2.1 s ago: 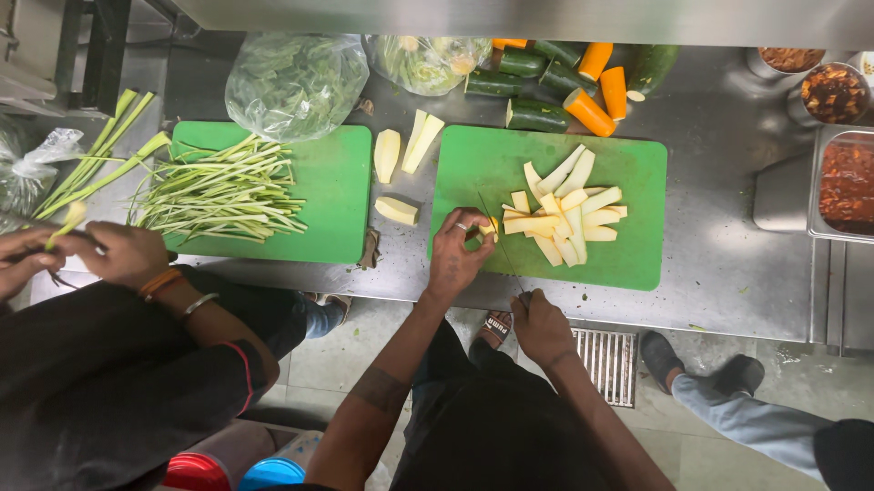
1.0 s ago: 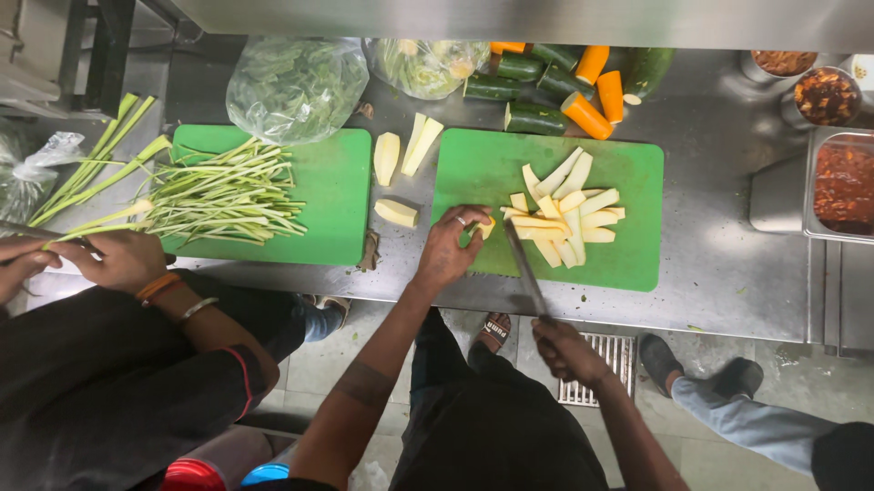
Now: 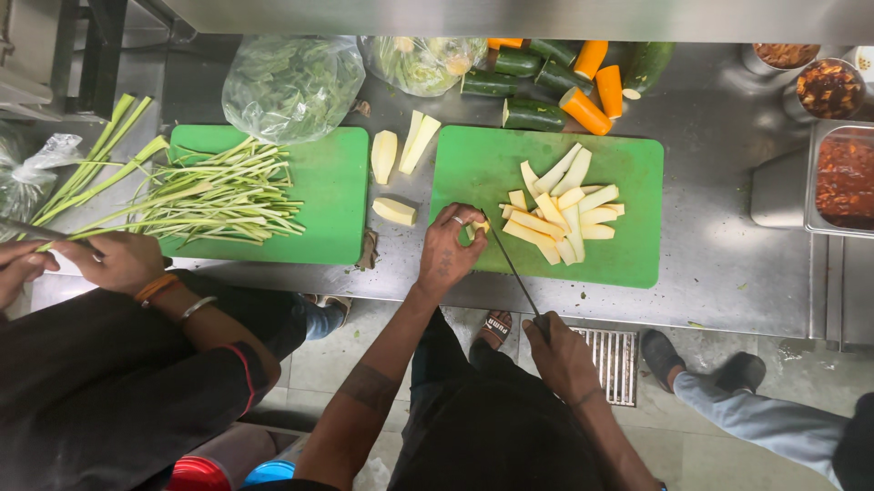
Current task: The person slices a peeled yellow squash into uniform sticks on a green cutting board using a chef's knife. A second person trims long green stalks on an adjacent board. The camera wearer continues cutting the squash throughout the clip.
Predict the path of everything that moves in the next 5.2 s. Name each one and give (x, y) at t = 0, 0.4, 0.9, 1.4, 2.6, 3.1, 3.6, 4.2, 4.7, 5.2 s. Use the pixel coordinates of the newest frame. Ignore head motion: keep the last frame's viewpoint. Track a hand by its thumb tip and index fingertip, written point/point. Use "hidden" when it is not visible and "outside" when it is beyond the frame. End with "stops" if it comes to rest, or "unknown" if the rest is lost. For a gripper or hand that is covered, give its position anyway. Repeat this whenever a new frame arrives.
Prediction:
chef's knife: (523, 286) (521, 285) (516, 279) (509, 266) (512, 282) (502, 275) (529, 280) (519, 292) (516, 289) (558, 285)
peeled yellow squash chunk: (481, 226) (478, 227) (479, 226) (480, 223) (480, 222) (481, 223) (460, 225) (456, 229) (452, 221) (423, 181)
flat yellow squash slice: hidden hidden hidden hidden hidden (491, 221) (524, 224) stops
left hand: (480, 230)/(477, 219) (478, 231)/(477, 221) (478, 231)/(477, 220) (480, 230)/(479, 217) (479, 226)/(477, 214) (477, 229)/(474, 215) (444, 231)/(438, 214) (450, 234)/(441, 223) (447, 220)/(437, 208) (508, 229)/(509, 205)
right hand: (527, 323)/(541, 333) (526, 325)/(541, 336) (521, 317)/(534, 328) (514, 302)/(529, 312) (515, 316)/(530, 323) (510, 315)/(523, 317) (531, 315)/(536, 329) (529, 333)/(541, 336) (516, 318)/(530, 321) (552, 328)/(557, 343)

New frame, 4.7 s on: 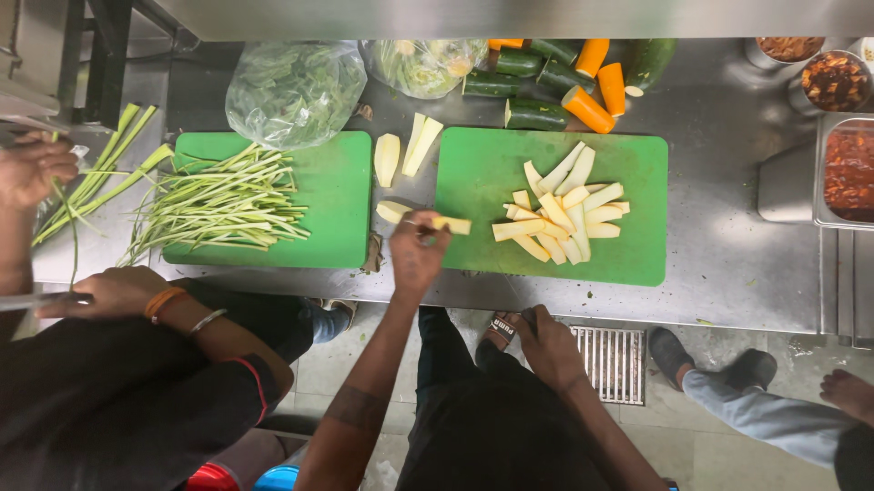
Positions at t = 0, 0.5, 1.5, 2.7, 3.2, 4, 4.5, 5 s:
chef's knife: (516, 291) (557, 286) (545, 284) (544, 288) (542, 292) (537, 294) (533, 297) (561, 284)
peeled yellow squash chunk: (451, 225) (420, 188) stops
flat yellow squash slice: (516, 229) (521, 225) (493, 226) (495, 231) (493, 231) (495, 232) (490, 235) (482, 229)
left hand: (446, 224)/(436, 212) (507, 231)/(508, 207) (496, 225)/(492, 216) (485, 217)/(497, 221) (479, 214)/(491, 222) (481, 216)/(492, 222) (479, 217)/(491, 225) (475, 229)/(465, 231)
right hand: (517, 319)/(531, 322) (553, 329)/(559, 344) (570, 331)/(564, 354) (571, 335)/(567, 360) (570, 338)/(569, 370) (567, 338)/(569, 373) (563, 338)/(567, 374) (579, 336)/(561, 355)

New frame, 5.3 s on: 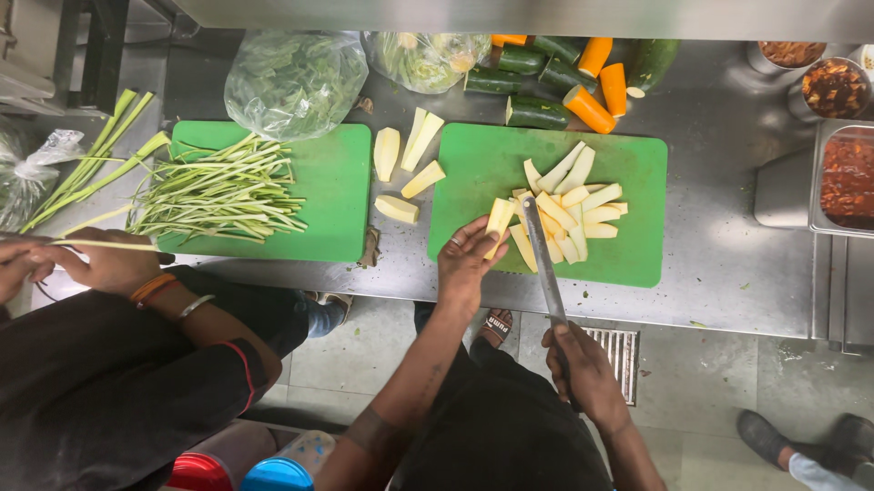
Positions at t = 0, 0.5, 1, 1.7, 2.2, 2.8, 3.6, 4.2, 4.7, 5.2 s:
chef's knife: (548, 277) (549, 273) (546, 273) (539, 273) (533, 274) (485, 249) (585, 268) (605, 295) (591, 295) (553, 255)
flat yellow squash slice: (497, 226) (510, 226) (510, 227) (519, 229) (514, 229) (459, 255) hidden hidden hidden hidden
green zucchini piece: (537, 112) (537, 112) (537, 112) (537, 112) (537, 112) (537, 112) (537, 112) (537, 112) (513, 96) (492, 194)
pile of pale squash slices: (567, 206) (567, 206) (567, 206) (567, 206) (567, 206) (567, 206) (561, 201) (582, 178) stops
left hand: (495, 237)/(490, 220) (506, 248)/(497, 220) (506, 246)/(504, 219) (514, 248)/(514, 220) (510, 251)/(508, 221) (456, 271)/(451, 252) (536, 247)/(505, 191) (570, 217)/(551, 148) (509, 124)/(502, 92) (500, 226)/(498, 176)
right hand: (563, 324)/(546, 347) (562, 315)/(545, 340) (556, 313)/(541, 340) (547, 311)/(531, 339) (542, 314)/(529, 342) (494, 277)/(500, 282) (567, 313)/(565, 323) (583, 338)/(579, 353) (564, 333)/(559, 348) (540, 307)/(544, 310)

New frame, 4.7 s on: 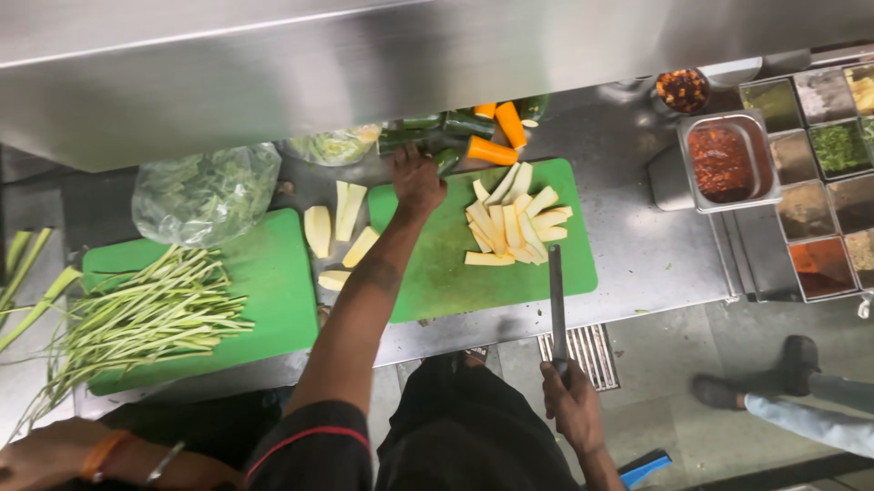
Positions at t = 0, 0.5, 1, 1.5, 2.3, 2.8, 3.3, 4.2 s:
chef's knife: (559, 321) (515, 294) (491, 306) (488, 310) (483, 304) (486, 306) (484, 303) (493, 302)
green zucchini piece: (438, 162) (449, 264) (446, 271) (447, 269) (452, 265) (458, 264) (457, 263) (444, 265)
left hand: (439, 182)/(425, 155) (459, 281)/(445, 236) (460, 272)/(453, 254) (459, 271)/(452, 253) (459, 269)/(452, 250) (461, 268)/(454, 250) (460, 269)/(453, 250) (444, 271)/(443, 245)
right hand: (546, 364)/(546, 379) (519, 347)/(522, 348) (499, 349)/(511, 345) (495, 349)/(509, 349) (489, 339)/(502, 342) (492, 345)/(502, 346) (490, 339)/(500, 341) (506, 347)/(507, 350)

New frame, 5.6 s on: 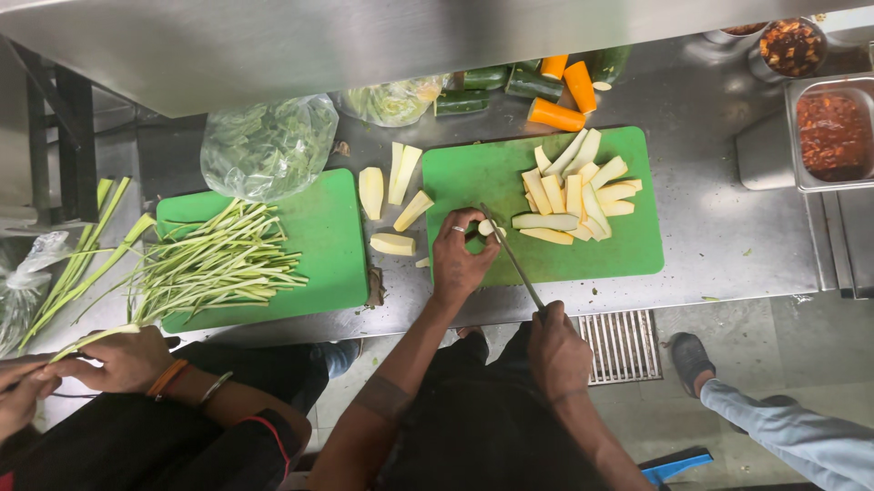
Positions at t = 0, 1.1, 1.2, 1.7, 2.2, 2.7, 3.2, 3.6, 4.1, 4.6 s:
right hand: (535, 315)/(551, 316) (522, 317)/(535, 321) (522, 312)/(534, 315) (522, 308)/(532, 313) (520, 310)/(530, 313) (543, 324)/(549, 336) (543, 323)/(559, 322) (547, 325)/(563, 325) (541, 312)/(558, 313) (533, 316)/(549, 317)

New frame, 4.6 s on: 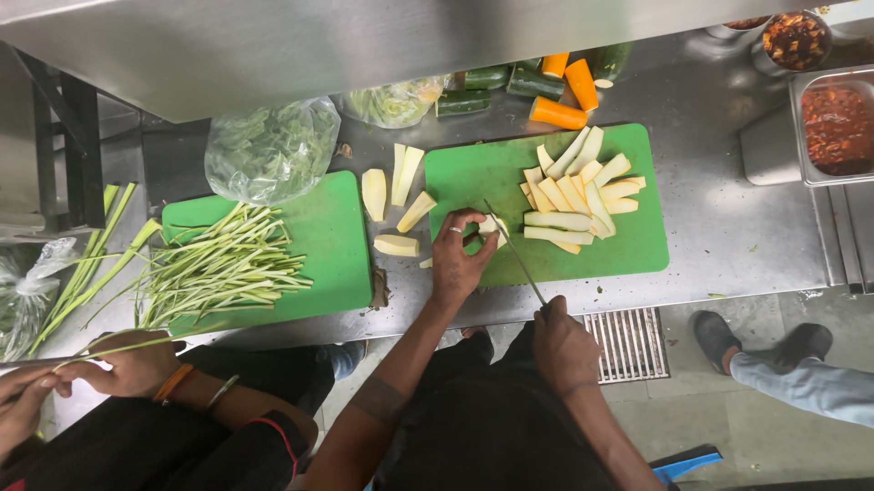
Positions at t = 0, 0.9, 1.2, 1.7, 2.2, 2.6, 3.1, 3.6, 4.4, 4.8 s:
right hand: (536, 315)/(552, 315) (530, 313)/(546, 316) (529, 320)/(543, 323) (523, 312)/(536, 314) (523, 306)/(535, 309) (523, 304)/(535, 307) (520, 299)/(534, 302) (529, 326)/(521, 321) (542, 310)/(559, 310) (534, 294)/(551, 295)

